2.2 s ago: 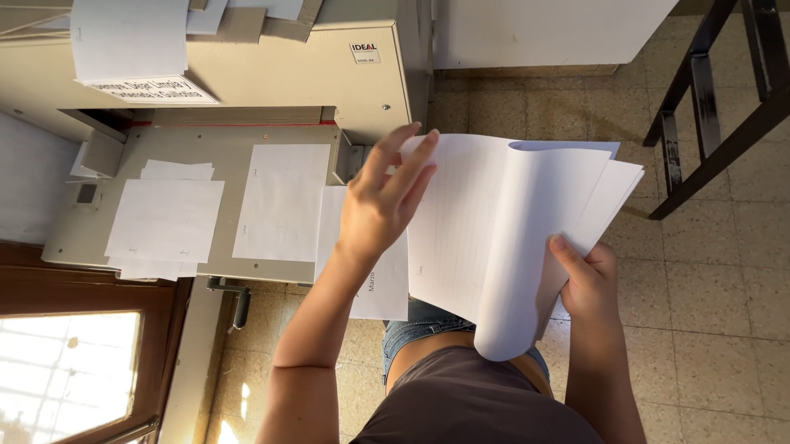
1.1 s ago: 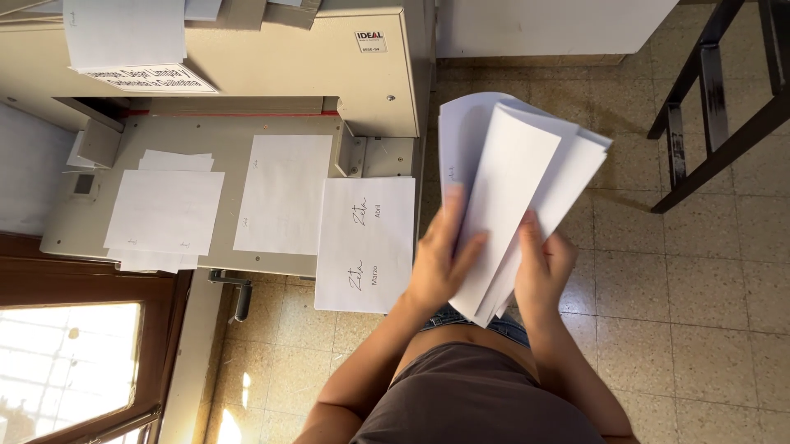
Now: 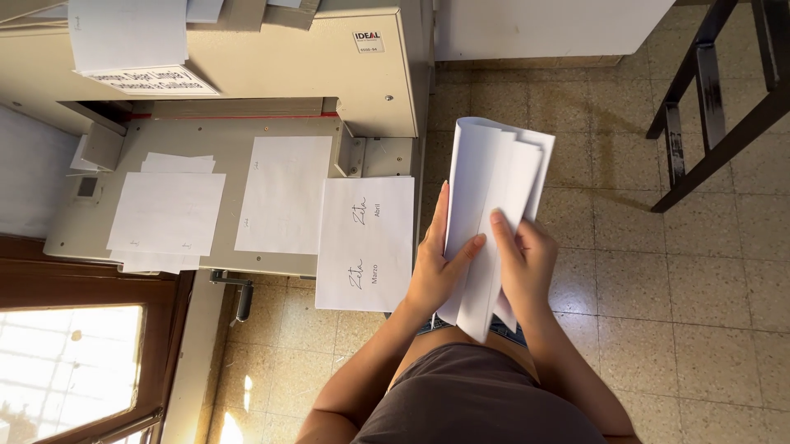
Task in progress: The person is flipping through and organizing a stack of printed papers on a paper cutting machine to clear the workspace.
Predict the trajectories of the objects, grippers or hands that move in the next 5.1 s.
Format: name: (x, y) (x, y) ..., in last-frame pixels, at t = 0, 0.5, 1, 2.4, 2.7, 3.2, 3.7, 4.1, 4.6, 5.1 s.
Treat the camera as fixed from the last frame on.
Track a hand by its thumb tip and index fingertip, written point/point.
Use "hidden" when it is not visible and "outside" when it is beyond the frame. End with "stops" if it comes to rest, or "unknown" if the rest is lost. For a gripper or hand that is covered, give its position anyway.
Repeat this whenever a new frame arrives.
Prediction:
stack of printed sheets with pink cover: (494, 216) (487, 220) (486, 236) (516, 201) (525, 187) (499, 207) (524, 219) (529, 225) (536, 227) (547, 204)
left hand: (482, 234)/(444, 181) (423, 220)/(433, 202) (403, 184)/(377, 139) (441, 220)/(469, 216) (498, 241)/(507, 207) (406, 181)/(351, 134) (425, 149)/(442, 128) (437, 151)/(440, 127) (436, 188)/(447, 165) (455, 258)/(458, 223)
right hand: (498, 219)/(495, 236) (497, 216)/(504, 232) (514, 228)/(531, 255) (537, 203)/(543, 227) (536, 200)/(526, 226) (534, 214)/(543, 234) (548, 228)/(562, 248) (549, 238)/(564, 257) (556, 243)/(566, 257) (579, 228)/(589, 245)

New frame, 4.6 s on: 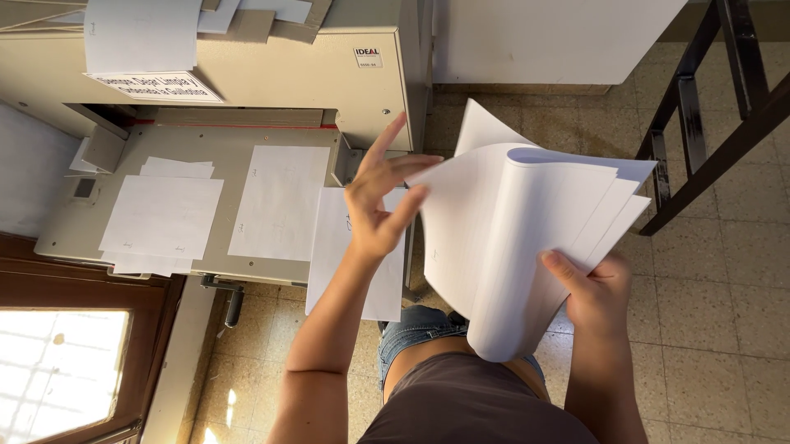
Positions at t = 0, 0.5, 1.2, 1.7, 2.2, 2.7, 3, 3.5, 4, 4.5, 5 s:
stack of printed sheets with pink cover: (521, 232) (533, 214) (505, 224) (502, 231) (520, 206) (519, 210) (502, 231) (518, 237) (531, 233) (545, 207) (549, 186)
left hand: (425, 188)/(437, 168) (444, 264)/(448, 230) (446, 249)/(442, 196) (434, 242)/(445, 226) (487, 244)/(489, 202) (494, 249)/(508, 220) (433, 204)/(393, 152) (425, 174)/(445, 158) (441, 164)/(450, 148) (450, 258)/(477, 253) (538, 286)/(514, 203)
right hand: (541, 251)/(551, 265) (564, 238)/(574, 254) (537, 228)/(540, 224) (540, 232)/(543, 215) (510, 219)/(514, 225) (511, 218)/(503, 250) (530, 228)/(528, 259) (550, 239)/(558, 272) (560, 243)/(569, 273) (592, 223)/(585, 243) (569, 205)/(560, 205)

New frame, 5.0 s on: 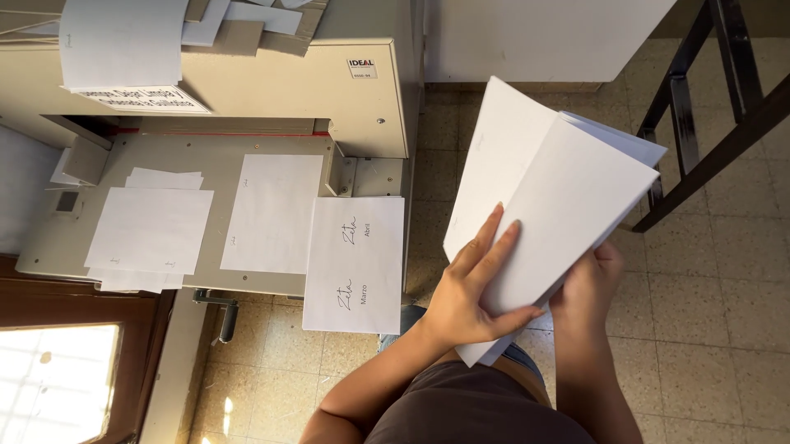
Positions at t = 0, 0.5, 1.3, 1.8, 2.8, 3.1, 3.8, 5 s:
stack of printed sheets with pink cover: (549, 203) (544, 212) (538, 216) (523, 222) (519, 233) (542, 218) (533, 223) (513, 226)
left hand: (541, 311)/(515, 226) (511, 292)/(488, 220) (464, 275)/(480, 264) (430, 235)/(434, 264) (421, 232)/(435, 248) (438, 248)/(417, 219) (445, 256)/(431, 215) (448, 277)/(450, 247)
right hand: (569, 220)/(559, 220) (549, 216)/(537, 237) (561, 225)/(547, 254) (560, 227)/(550, 254) (558, 228)/(560, 258) (581, 216)/(583, 250) (580, 220)/(571, 226) (546, 206)/(538, 214)

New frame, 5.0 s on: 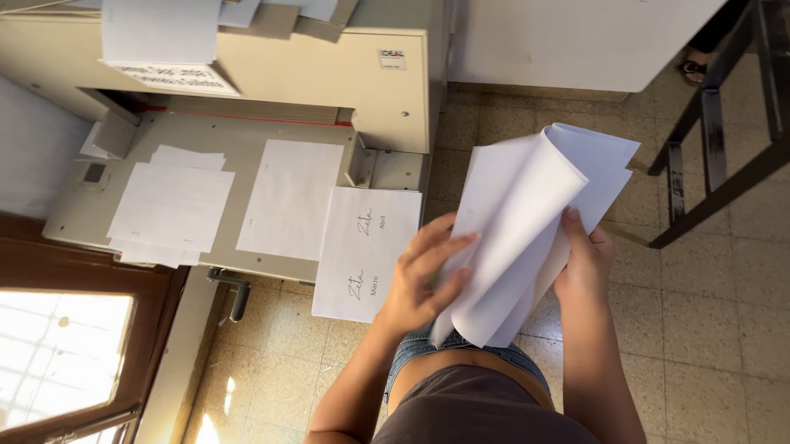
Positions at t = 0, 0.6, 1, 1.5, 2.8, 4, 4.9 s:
stack of printed sheets with pink cover: (533, 224) (406, 220) (322, 240) (294, 250) (319, 247) (363, 259) (386, 242)
left hand: (465, 270)/(470, 239) (384, 298)/(369, 249) (292, 295)/(275, 251) (257, 290)/(261, 268) (285, 277)/(291, 280) (331, 296)/(325, 302) (336, 283)/(350, 284)
right hand: (568, 208)/(558, 216) (437, 194)/(437, 208) (350, 212)/(351, 225) (311, 221)/(319, 232) (321, 219)/(333, 229) (381, 218)/(387, 229) (397, 210)/(406, 219)

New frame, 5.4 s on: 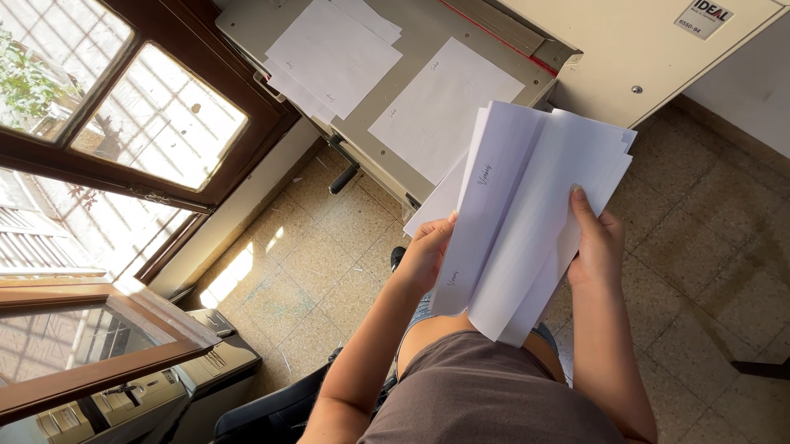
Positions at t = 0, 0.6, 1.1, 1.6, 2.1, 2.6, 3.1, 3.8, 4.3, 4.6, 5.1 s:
stack of printed sheets with pink cover: (528, 216) (533, 220) (538, 222) (501, 248) (493, 211) (486, 206) (462, 195) (492, 203) (499, 173) (494, 186) (513, 186)
left hand: (455, 217)/(467, 236) (491, 240)/(492, 230) (518, 281)/(495, 203) (463, 244)/(460, 210) (425, 210)/(393, 188) (457, 236)/(452, 231) (396, 175)/(404, 171) (435, 181)/(446, 157) (450, 158)/(449, 140) (446, 173)/(445, 156) (441, 181)/(456, 163)
right hand: (571, 183)/(563, 200) (567, 188)/(556, 204) (563, 185)/(548, 206) (534, 240)/(538, 218) (527, 230)/(572, 222) (503, 236)/(520, 235) (542, 236)/(540, 209) (520, 230)/(532, 218) (525, 202)/(544, 199) (513, 210)/(533, 205) (617, 185)/(579, 195)

